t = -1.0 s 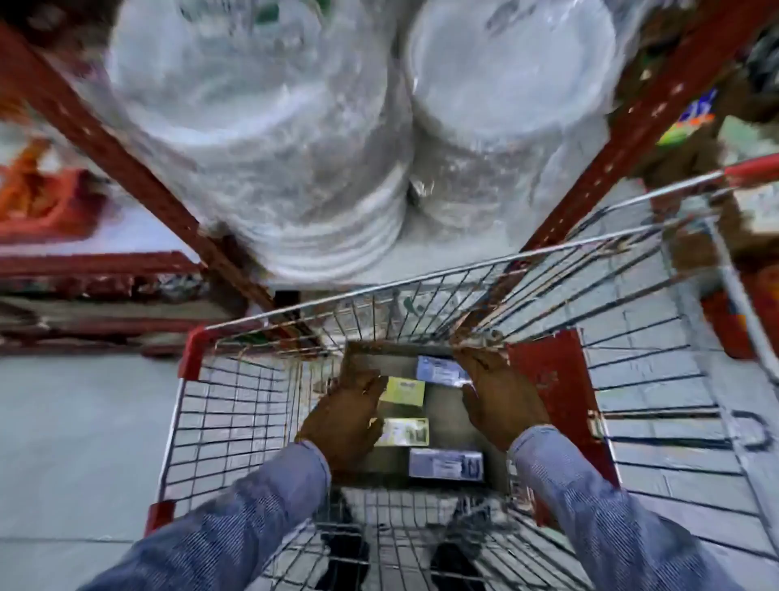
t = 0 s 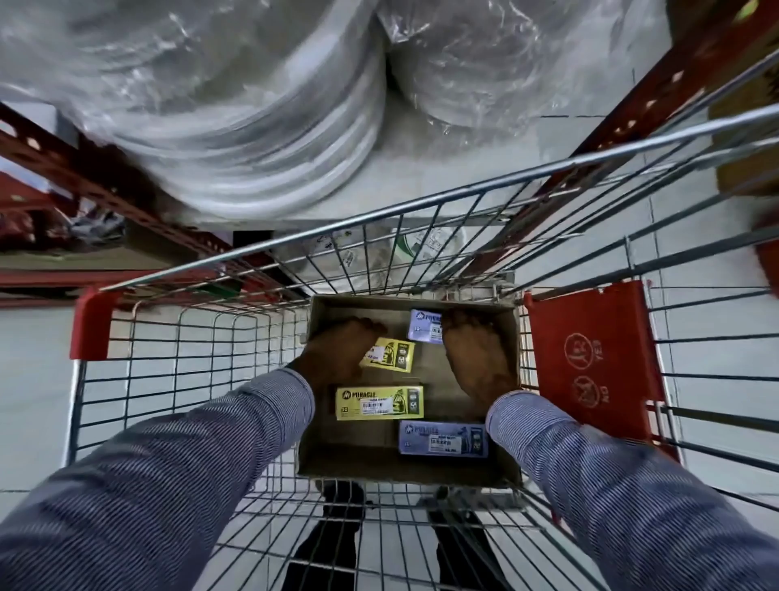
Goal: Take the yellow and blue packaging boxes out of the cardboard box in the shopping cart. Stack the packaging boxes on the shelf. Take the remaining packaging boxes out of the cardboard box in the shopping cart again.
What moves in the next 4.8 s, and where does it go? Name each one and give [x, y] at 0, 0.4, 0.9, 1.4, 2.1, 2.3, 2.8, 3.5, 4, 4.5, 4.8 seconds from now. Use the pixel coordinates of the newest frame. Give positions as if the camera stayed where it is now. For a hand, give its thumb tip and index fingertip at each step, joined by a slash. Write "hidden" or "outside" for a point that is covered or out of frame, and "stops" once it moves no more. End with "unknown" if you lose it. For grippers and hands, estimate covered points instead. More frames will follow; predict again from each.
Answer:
yellow packaging box: [383, 353] [375, 367] hidden hidden hidden hidden hidden hidden hidden hidden hidden
left hand: [362, 368]/[381, 324] [362, 388]/[375, 347] unknown
right hand: [465, 340]/[453, 316] [447, 369]/[444, 330] unknown

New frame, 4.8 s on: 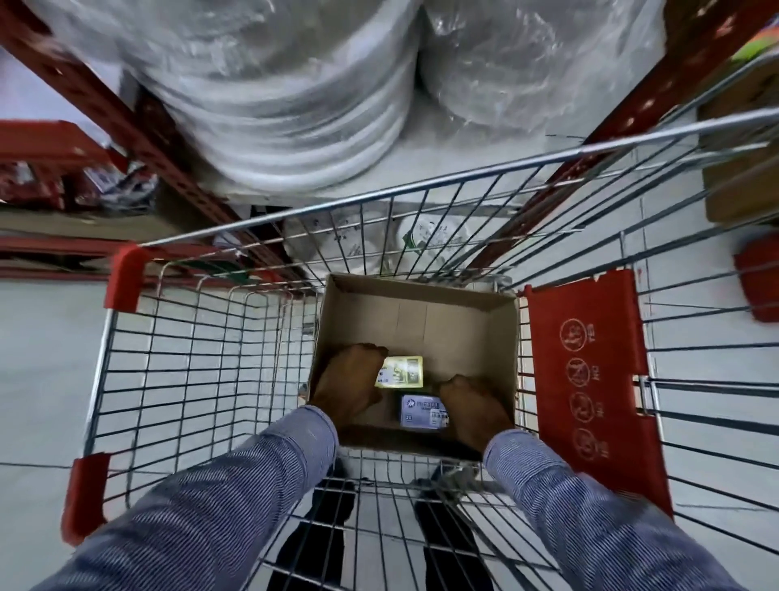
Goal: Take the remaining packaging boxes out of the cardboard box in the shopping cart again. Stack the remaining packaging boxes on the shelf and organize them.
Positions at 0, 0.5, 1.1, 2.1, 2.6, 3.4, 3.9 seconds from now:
yellow packaging box: [393, 372] [321, 252] hidden hidden hidden hidden hidden
blue packaging box: [431, 412] [489, 314] hidden hidden hidden hidden hidden
left hand: [383, 392]/[387, 357] [330, 316]/[311, 229] unknown
right hand: [440, 416]/[439, 396] [499, 365]/[509, 287] unknown

